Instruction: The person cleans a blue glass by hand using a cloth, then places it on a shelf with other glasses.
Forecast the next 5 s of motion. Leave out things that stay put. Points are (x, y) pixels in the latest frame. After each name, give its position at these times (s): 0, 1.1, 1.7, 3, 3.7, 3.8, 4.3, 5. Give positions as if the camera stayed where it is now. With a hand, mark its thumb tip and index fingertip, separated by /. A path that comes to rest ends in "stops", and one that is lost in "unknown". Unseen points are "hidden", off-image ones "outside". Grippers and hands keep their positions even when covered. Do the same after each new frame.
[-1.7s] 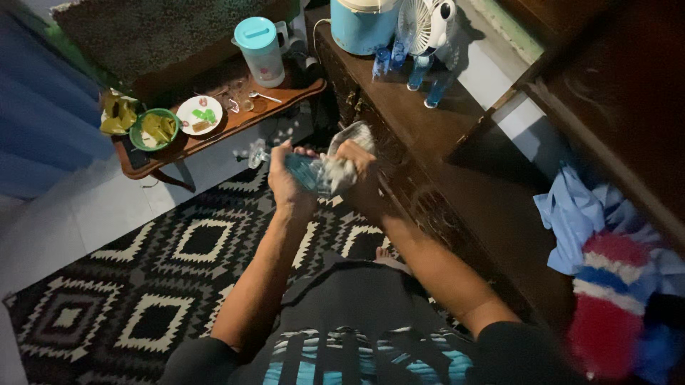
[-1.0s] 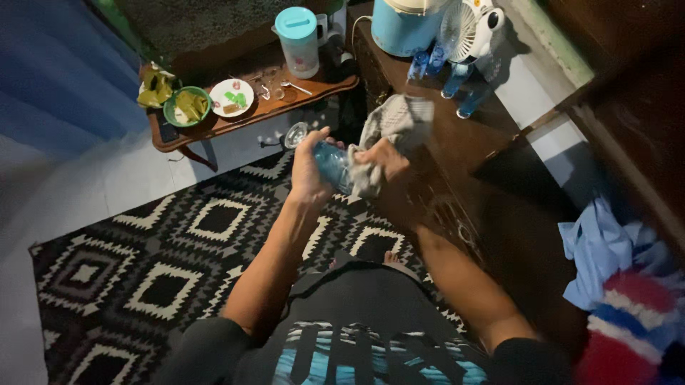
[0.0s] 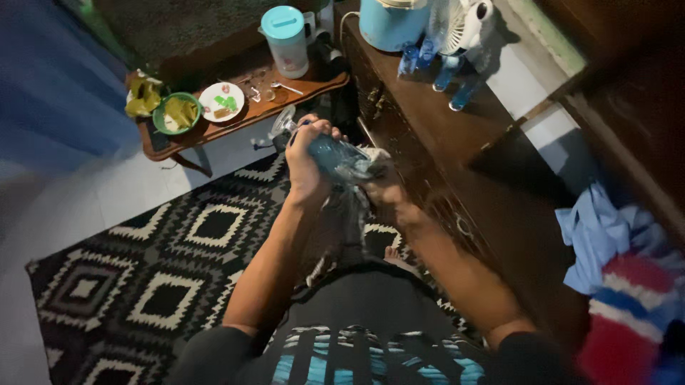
blue footed glass: (333, 156) (356, 155) (408, 148) outside hidden hidden outside hidden
grey checked cloth: (345, 209) (422, 139) (410, 216) (515, 193) stops
left hand: (315, 126)/(315, 122) (352, 118)/(359, 134) (390, 113)/(407, 125) outside outside outside outside outside
right hand: (350, 183)/(340, 174) (388, 156)/(382, 157) (481, 193)/(476, 187) outside unknown

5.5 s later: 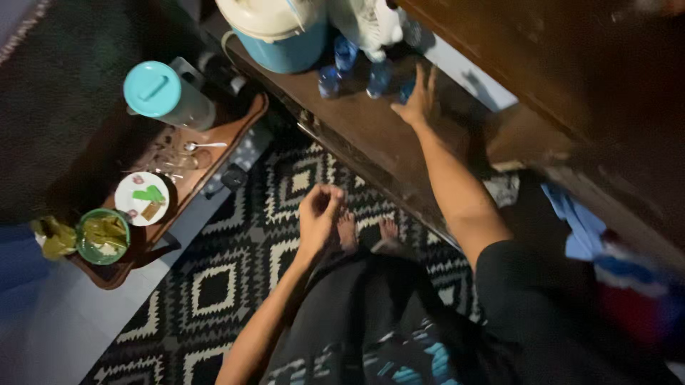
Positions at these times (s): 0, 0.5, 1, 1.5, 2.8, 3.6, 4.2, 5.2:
grey checked cloth: (501, 189) (501, 189) (501, 189) (521, 245) outside (228, 359) (235, 270) outside
blue footed glass: (407, 93) (409, 147) (416, 188) (379, 246) (279, 324) (296, 313) (292, 316) (265, 303)
left hand: (337, 192)/(338, 196) (381, 192)/(368, 163) (442, 208)/(434, 185) (377, 246)/(379, 229) outside/(259, 344) (254, 379)/(246, 330) (249, 376)/(257, 326) (215, 368)/(214, 313)
right hand: (392, 105)/(422, 62) (400, 147)/(421, 129) (476, 221)/(483, 224) (475, 205)/(492, 196) (282, 356)/(273, 331) (282, 268)/(270, 275) (274, 218)/(279, 188) (307, 307)/(309, 302)

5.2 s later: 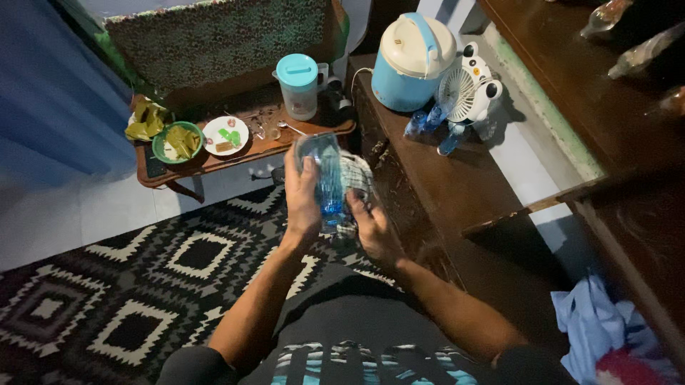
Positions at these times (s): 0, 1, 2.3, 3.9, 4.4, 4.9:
grey checked cloth: (354, 184) (371, 119) (384, 116) (387, 164) (400, 191) (386, 122)
blue footed glass: (325, 180) (353, 196) (367, 196) (347, 184) (354, 164) (354, 193)
left hand: (308, 159)/(313, 140) (331, 161)/(357, 161) (347, 161)/(367, 162) (351, 163)/(347, 155) (325, 139)/(346, 122) (339, 151)/(354, 158)
right hand: (353, 200)/(349, 207) (378, 130)/(369, 115) (379, 138)/(389, 112) (411, 154)/(382, 151) (369, 200)/(355, 201) (357, 150)/(358, 127)

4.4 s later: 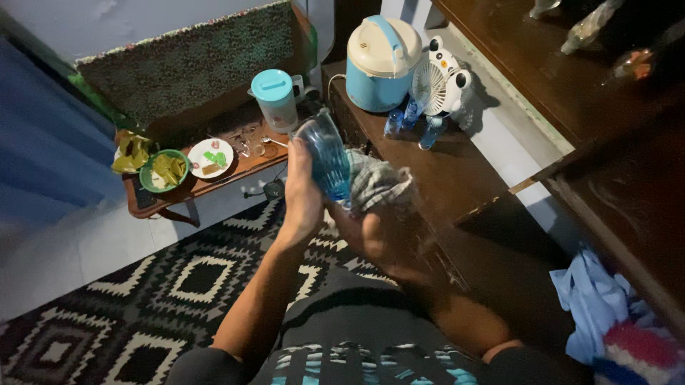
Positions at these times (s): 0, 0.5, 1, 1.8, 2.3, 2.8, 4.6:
grey checked cloth: (378, 184) (355, 120) (351, 144) (347, 116) (335, 169) (329, 153) (342, 110)
blue footed glass: (326, 163) (332, 190) (322, 182) (329, 190) (305, 164) (312, 182) (348, 198)
left hand: (295, 141)/(315, 124) (312, 151)/(328, 157) (305, 152)/(322, 152) (305, 154)/(320, 157) (286, 142)/(305, 146) (275, 151)/(304, 145) (321, 164)/(338, 161)
right hand: (350, 198)/(335, 199) (331, 150)/(329, 127) (343, 188)/(339, 168) (338, 143)/(338, 120) (334, 209)/(330, 194) (340, 185)/(340, 167) (373, 135)/(366, 112)

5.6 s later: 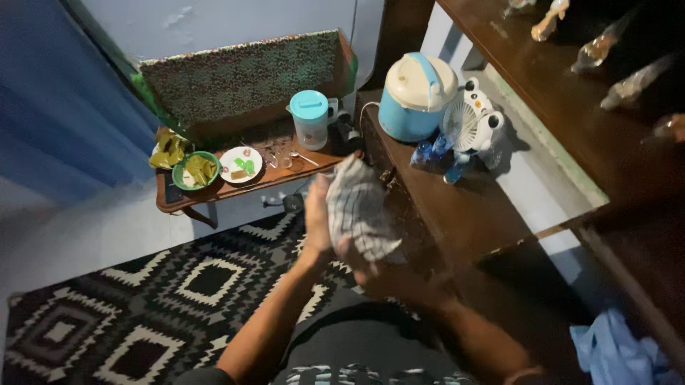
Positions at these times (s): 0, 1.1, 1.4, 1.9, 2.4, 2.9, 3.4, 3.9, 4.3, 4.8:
grey checked cloth: (359, 209) (366, 176) (369, 213) (397, 193) (394, 254) (384, 239) (380, 229) (404, 222) (374, 223) (354, 235)
blue footed glass: hidden (355, 222) (334, 210) (309, 215) (312, 208) (326, 205) (330, 187) (330, 179) stops
left hand: (318, 175)/(343, 179) (335, 187)/(360, 193) (329, 197)/(349, 198) (262, 203)/(310, 182) (280, 188)/(308, 174) (285, 180)/(326, 170) (292, 161)/(332, 155) (303, 147)/(329, 147) (302, 150)/(333, 153) (294, 149)/(331, 148)
right hand: (353, 216)/(353, 194) (373, 206)/(376, 185) (360, 229)/(360, 207) (447, 166)/(405, 167) (365, 260)/(363, 245) (360, 249)/(353, 235) (355, 239)/(351, 225) (359, 228)/(346, 218) (351, 237)/(345, 220) (343, 252)/(337, 235)

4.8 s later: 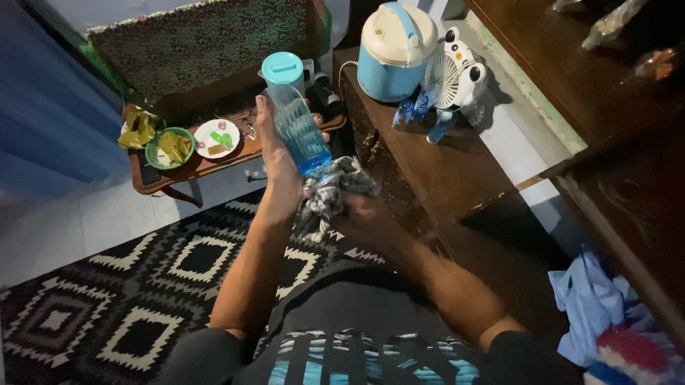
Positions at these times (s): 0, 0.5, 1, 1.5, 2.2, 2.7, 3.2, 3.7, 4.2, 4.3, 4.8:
grey checked cloth: (333, 192) (353, 169) (391, 162) (339, 190) (347, 192) (343, 197) (390, 172) (366, 177) (355, 188) (389, 170) (350, 203)
blue footed glass: (301, 136) (295, 128) (308, 136) (300, 139) (302, 151) (309, 152) (309, 147) (310, 137) (331, 125) (338, 113) (325, 149)
left hand: (257, 103)/(300, 102) (259, 105)/(297, 100) (302, 108)/(304, 106) (288, 115)/(303, 92) (293, 129)/(307, 102) (289, 132)/(306, 100) (313, 121)/(315, 108) (319, 113)/(312, 106) (301, 120)/(320, 93) (303, 111)/(318, 91) (308, 123)/(321, 101)
right hand: (323, 210)/(315, 193) (326, 182)/(316, 167) (339, 162)/(324, 152) (336, 194)/(326, 183) (345, 185)/(332, 178) (331, 195)/(324, 182) (355, 174)/(348, 159) (359, 172)/(350, 156) (361, 177)/(354, 158) (377, 161)/(370, 142) (341, 197)/(338, 175)

